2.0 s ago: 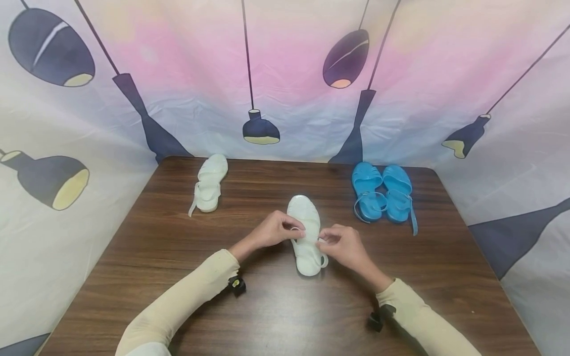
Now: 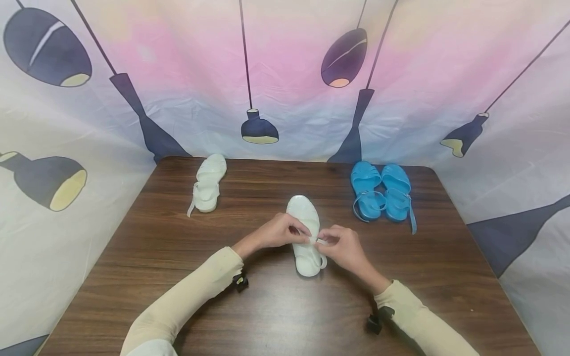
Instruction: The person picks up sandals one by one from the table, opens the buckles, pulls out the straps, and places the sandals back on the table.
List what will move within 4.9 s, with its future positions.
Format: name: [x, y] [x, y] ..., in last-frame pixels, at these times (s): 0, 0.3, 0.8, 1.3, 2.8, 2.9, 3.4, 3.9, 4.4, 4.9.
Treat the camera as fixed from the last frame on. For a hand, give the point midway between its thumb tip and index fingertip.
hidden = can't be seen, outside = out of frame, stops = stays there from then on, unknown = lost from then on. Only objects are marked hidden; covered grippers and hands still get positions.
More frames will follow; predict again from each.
left hand: [303, 240] [304, 241] [304, 240] [298, 240] [294, 239] [293, 237] [298, 226] [304, 223] [295, 215] [288, 242]

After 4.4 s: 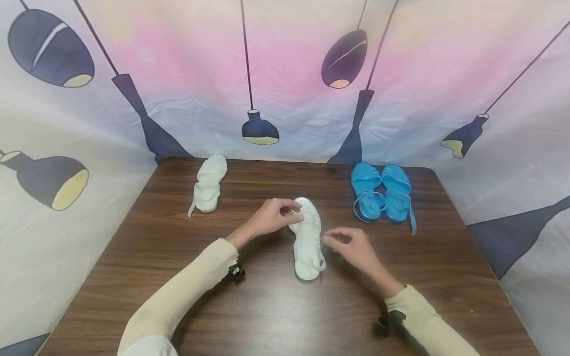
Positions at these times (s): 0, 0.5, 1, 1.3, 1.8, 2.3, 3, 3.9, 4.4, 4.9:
white sandal: [306, 238] [306, 238] [306, 238] [305, 239] [303, 235] [299, 228] [282, 208] [250, 184] [239, 181] [235, 185]
left hand: [295, 215] [288, 242] [293, 254] [292, 256] [290, 252] [286, 242] [269, 221] [232, 188] [197, 178] [188, 186]
right hand: [317, 237] [313, 243] [309, 248] [308, 248] [306, 245] [301, 237] [284, 216] [251, 186] [241, 183] [237, 186]

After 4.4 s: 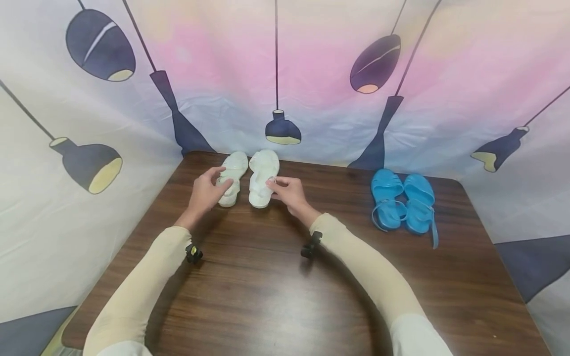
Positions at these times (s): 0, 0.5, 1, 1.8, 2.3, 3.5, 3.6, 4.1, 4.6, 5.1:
white sandal: [232, 179] [230, 180] [230, 180] [230, 180] [229, 180] [235, 175] [239, 175] [252, 179] [271, 182] [294, 188]
left hand: [220, 173] [211, 180] [211, 181] [212, 180] [210, 179] [213, 176] [216, 177] [231, 182] [251, 187] [275, 194]
right hand: [261, 181] [257, 184] [256, 184] [258, 183] [262, 181] [246, 177] [245, 177] [251, 180] [271, 188] [293, 196]

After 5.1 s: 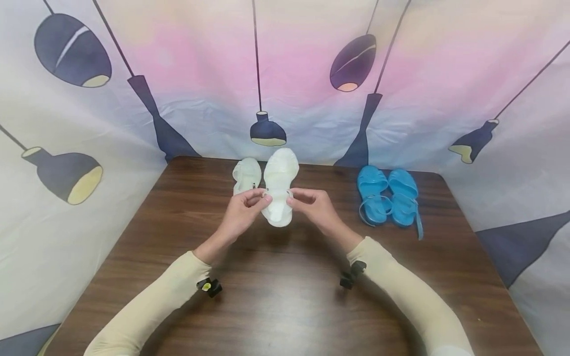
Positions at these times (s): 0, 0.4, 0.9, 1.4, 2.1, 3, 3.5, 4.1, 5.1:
white sandal: [280, 188] [293, 196] [303, 213] [307, 222] [308, 226] stops
left hand: [262, 195] [276, 203] [287, 219] [292, 227] [294, 231] [290, 237] [285, 242] stops
right hand: [280, 196] [293, 206] [304, 222] [308, 230] [310, 233] [300, 223] [291, 231] [291, 234] [292, 236]

